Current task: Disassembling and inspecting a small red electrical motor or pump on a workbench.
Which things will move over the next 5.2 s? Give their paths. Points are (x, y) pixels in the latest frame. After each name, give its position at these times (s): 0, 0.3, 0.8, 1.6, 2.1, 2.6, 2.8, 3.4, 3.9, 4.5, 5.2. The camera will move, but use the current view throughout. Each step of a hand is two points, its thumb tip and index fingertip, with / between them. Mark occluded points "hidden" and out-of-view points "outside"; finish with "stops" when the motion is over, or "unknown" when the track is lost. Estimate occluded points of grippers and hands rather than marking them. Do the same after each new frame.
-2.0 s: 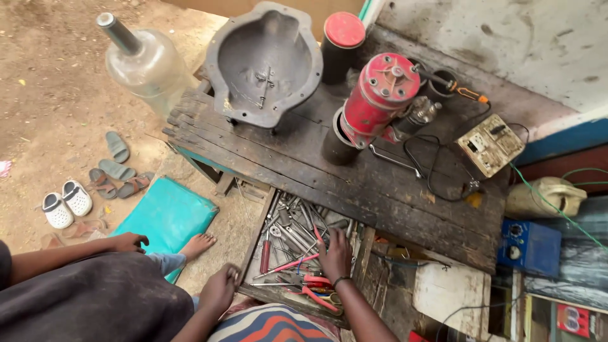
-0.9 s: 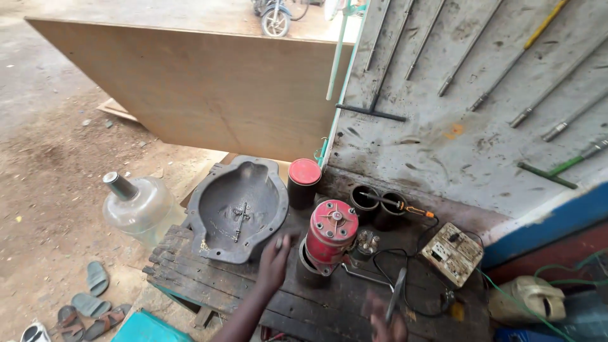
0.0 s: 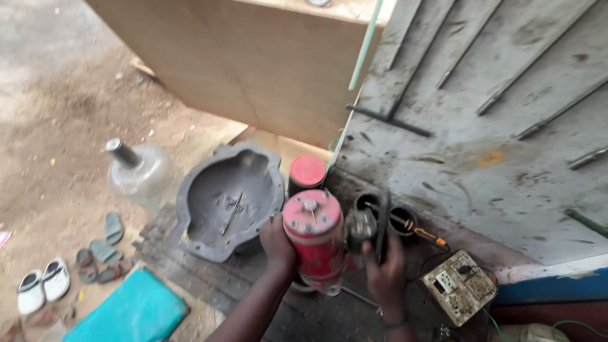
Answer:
red starter motor: (317, 239) (306, 262) (302, 250) (308, 251) (308, 246) (312, 243) (306, 237) (300, 235) (301, 236) (298, 235) (307, 238)
red-handled pliers: (382, 233) (328, 212) (312, 202) (317, 202) (320, 201) (319, 200) (323, 198) (371, 242) (327, 278) (341, 278) (360, 220)
small metal punch: hidden hidden hidden (254, 241) (246, 236) (289, 226) (308, 240) (299, 231) (299, 227) (295, 230) (257, 213)
left hand: (285, 216)/(293, 220) (269, 246)/(280, 238) (265, 257)/(277, 252) (262, 234)/(270, 225) (251, 231)/(256, 233) (292, 233)/(293, 219) (302, 245)/(308, 230) (293, 236)/(292, 225) (293, 235)/(292, 224) (289, 236)/(289, 225) (264, 207)/(270, 215)
right hand: (368, 242)/(376, 227) (321, 227)/(335, 216) (309, 217)/(322, 209) (318, 216)/(325, 212) (319, 214)/(323, 211) (318, 213)/(322, 211) (318, 211)/(323, 207) (358, 246)/(373, 221) (322, 273)/(359, 254) (313, 285)/(346, 275) (350, 223)/(358, 222)

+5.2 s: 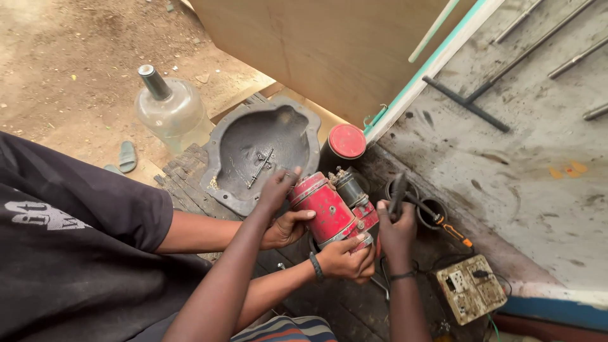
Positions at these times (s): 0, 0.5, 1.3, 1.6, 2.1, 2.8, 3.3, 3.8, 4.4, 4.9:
red starter motor: (330, 211) (332, 211) (332, 212) (334, 222) (336, 218) (325, 217) (325, 221) (338, 235) (322, 247) (312, 254)
red-handled pliers: (394, 204) (383, 201) (379, 199) (395, 207) (378, 213) (336, 247) (333, 254) (352, 265) (403, 287) (351, 264)
small metal punch: (283, 175) (289, 182) (289, 181) (298, 177) hidden hidden hidden (332, 198) (334, 210) (337, 218)
left hand: (293, 170)/(296, 180) (310, 182)/(307, 181) (312, 178)/(302, 186) (312, 173)/(306, 183) (313, 169)/(308, 174) (294, 189)/(286, 201) (285, 182)/(279, 189) (341, 203)/(348, 189) (325, 215)/(339, 206) (329, 216)/(341, 205)
right hand: (380, 205)/(388, 206) (369, 202)/(371, 209) (369, 202)/(362, 207) (374, 210)/(377, 203) (349, 225)/(371, 204) (314, 250)/(340, 224) (317, 268)/(341, 227) (334, 270)/(348, 236) (399, 283)/(392, 267) (339, 268)/(358, 253)

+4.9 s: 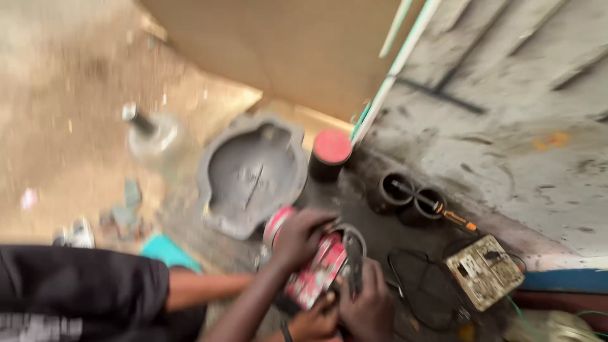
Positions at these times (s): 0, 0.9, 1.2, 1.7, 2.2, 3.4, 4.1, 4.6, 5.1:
red starter motor: (313, 266) (347, 243) (347, 241) (348, 240) (346, 240) (341, 231) (328, 237) stops
red-handled pliers: (354, 268) (401, 252) (401, 254) (396, 261) (412, 276) (366, 239) (372, 248) (372, 254) (365, 251)
small metal punch: (332, 225) (366, 212) (362, 214) (355, 217) (347, 220) hidden (334, 207) (334, 207) (334, 213)
left hand: (323, 224)/(333, 211) (356, 230)/(365, 208) (349, 228)/(353, 214) (339, 229)/(345, 211) (337, 233)/(344, 214) (332, 227)/(334, 215) (324, 204)/(337, 201) (329, 216)/(337, 199) (325, 222)/(333, 209)
right hand: (344, 275)/(359, 256) (380, 259)/(393, 251) (379, 261)/(394, 248) (381, 263)/(392, 248) (400, 280)/(411, 257) (355, 243)/(368, 216) (362, 251)/(374, 224) (361, 271)/(381, 232) (353, 267)/(376, 221)

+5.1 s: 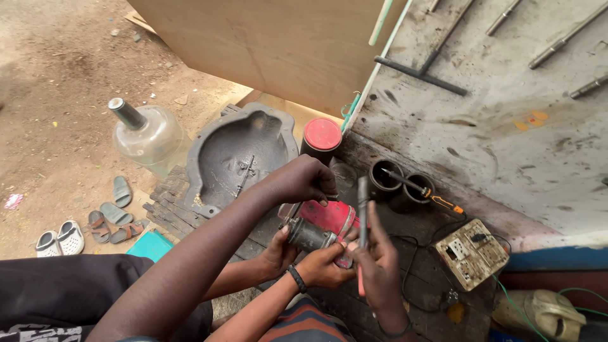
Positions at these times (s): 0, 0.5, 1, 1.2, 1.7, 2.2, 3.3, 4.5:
red starter motor: (323, 221) (324, 220) (324, 221) (322, 222) (322, 220) (323, 217) (332, 219) (336, 223)
red-handled pliers: (362, 231) (377, 235) (362, 238) (336, 243) (331, 243) (333, 241) (412, 242) (388, 284)
small metal punch: (332, 198) (333, 199) (330, 205) (329, 207) (330, 205) (327, 202) (275, 143) hidden
left hand: (323, 206)/(331, 193) (325, 202)/(332, 196) (321, 207)/(327, 200) (319, 211)/(329, 201) (326, 206)/(326, 198) (322, 205)/(326, 197) (286, 150)/(287, 137) (328, 242)/(326, 241)
right hand: (351, 246)/(371, 203) (369, 241)/(410, 217) (361, 243)/(378, 211) (334, 243)/(345, 212) (334, 241)/(338, 217) (334, 236)/(341, 209) (400, 246)/(426, 225) (317, 193)/(309, 205)

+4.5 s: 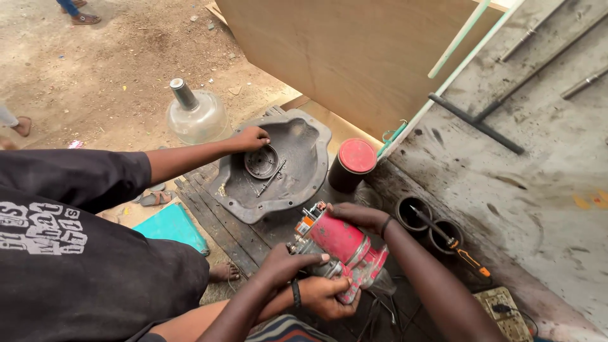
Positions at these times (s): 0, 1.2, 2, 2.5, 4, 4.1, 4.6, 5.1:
red starter motor: (339, 243) (356, 238) (347, 252) stops
silver offset ring wrench: (305, 293) (305, 293) (305, 293) (305, 293) (298, 280) (299, 280) (306, 299) (363, 331)
left hand: (324, 260)/(323, 258) (335, 258)/(318, 227) (319, 255)/(323, 214) (286, 250)/(282, 236) (270, 273)/(268, 269) (271, 273)/(269, 269) (276, 298)/(273, 305) (284, 248)/(289, 247)
right hand: (330, 208)/(319, 218) (356, 259)/(377, 206) (326, 271)/(377, 233) (342, 333)/(362, 324) (355, 298)/(363, 283) (357, 295)/(363, 285) (310, 291)/(301, 289) outside/(356, 316)

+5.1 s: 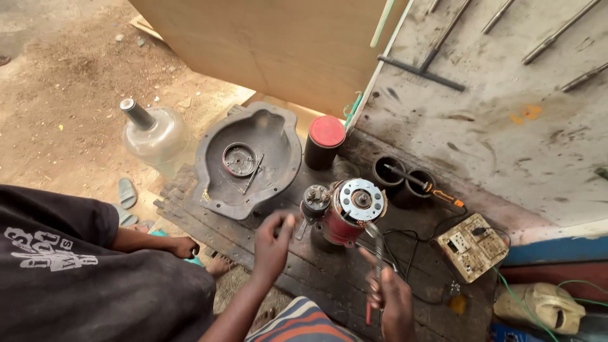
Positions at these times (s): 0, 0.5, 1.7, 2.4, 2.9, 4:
red starter motor: (351, 211) (349, 202) (338, 194) (337, 200) (334, 196) (342, 200)
silver offset ring wrench: (378, 258) (324, 240) (272, 212) (320, 224) (360, 193) (390, 196)
left hand: (292, 218)/(295, 218) (317, 178)/(329, 184) (314, 197)/(312, 156) (312, 207)/(320, 177) (313, 187)/(315, 162) (321, 184)/(315, 176)
right hand: (388, 266)/(368, 253) (324, 228)/(317, 229) (286, 201)/(276, 202) (319, 208)/(306, 215) (357, 189)/(363, 200) (385, 190)/(380, 191)

